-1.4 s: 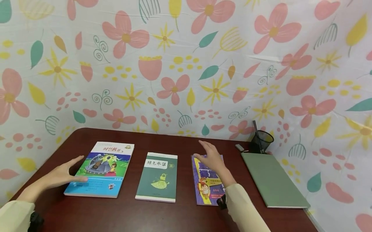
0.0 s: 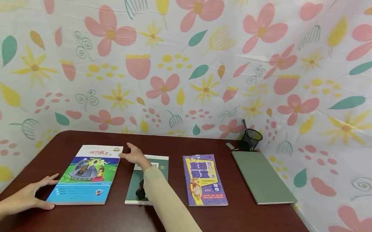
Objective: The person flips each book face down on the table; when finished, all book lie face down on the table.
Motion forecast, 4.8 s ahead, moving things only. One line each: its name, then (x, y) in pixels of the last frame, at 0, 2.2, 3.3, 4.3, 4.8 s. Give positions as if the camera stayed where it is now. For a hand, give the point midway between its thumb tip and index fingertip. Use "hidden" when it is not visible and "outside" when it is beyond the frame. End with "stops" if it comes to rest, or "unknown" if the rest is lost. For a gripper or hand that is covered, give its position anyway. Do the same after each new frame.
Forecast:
blue and white book: (88, 173) (75, 152) (75, 142) (84, 142) (82, 144)
right hand: (129, 148) (123, 137) (125, 130) (131, 126) (130, 127)

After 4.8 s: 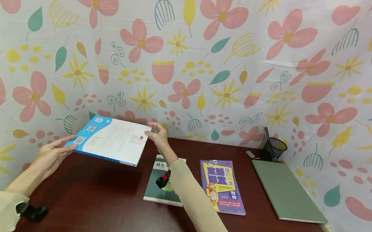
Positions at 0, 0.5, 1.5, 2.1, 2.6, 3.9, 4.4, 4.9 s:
blue and white book: (110, 140) (112, 147) (112, 163) (111, 164) (112, 164) (111, 164) (109, 165) (109, 167)
left hand: (81, 140) (89, 158) unknown
right hand: (152, 127) (151, 131) (141, 140) (141, 141) (143, 137) (150, 163) (150, 160) (150, 154)

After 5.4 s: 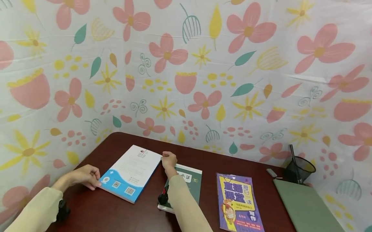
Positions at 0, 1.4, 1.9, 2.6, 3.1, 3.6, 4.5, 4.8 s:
left hand: (106, 183) (136, 164) (166, 174) (171, 188) (170, 193) stops
right hand: (168, 155) (189, 153) (207, 162) (208, 170) stops

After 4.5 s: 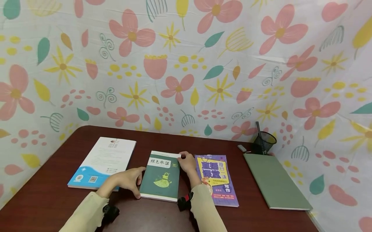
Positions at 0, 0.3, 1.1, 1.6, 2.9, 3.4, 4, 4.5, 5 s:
dark green book with white edges: (162, 176) (161, 176) (161, 168) (162, 161) (163, 153) (162, 147) (161, 142) (159, 145) (158, 146)
left hand: (150, 182) (150, 180) (148, 177) (149, 174) (146, 162) (144, 153) (142, 150) (139, 150) (138, 150)
right hand: (185, 156) (185, 155) (188, 150) (189, 146) (192, 141) (193, 137) (195, 133) (196, 131) (192, 135)

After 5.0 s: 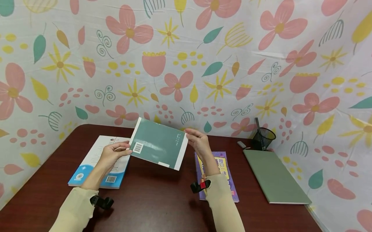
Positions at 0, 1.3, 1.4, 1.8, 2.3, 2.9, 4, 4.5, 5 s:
dark green book with white edges: (158, 144) (165, 151) (165, 154) (164, 160) (161, 163) (163, 163) (161, 163) stops
left hand: (138, 148) (149, 166) (150, 168) (152, 177) (153, 180) (151, 168) (144, 158) (145, 161) (146, 166)
right hand: (191, 132) (190, 132) (189, 134) (184, 138) (181, 139) (189, 139) (189, 158) (188, 156) (187, 151)

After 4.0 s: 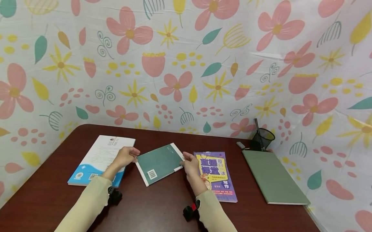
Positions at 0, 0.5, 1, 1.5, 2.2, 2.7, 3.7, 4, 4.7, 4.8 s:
left hand: (144, 157) (145, 160) (146, 166) (150, 173) (151, 175) (151, 174) (195, 174) (211, 187) (209, 192) (209, 192)
right hand: (188, 158) (187, 156) (186, 151) (184, 148) (184, 147) (184, 147) (217, 147) (226, 153) (228, 157) (228, 157)

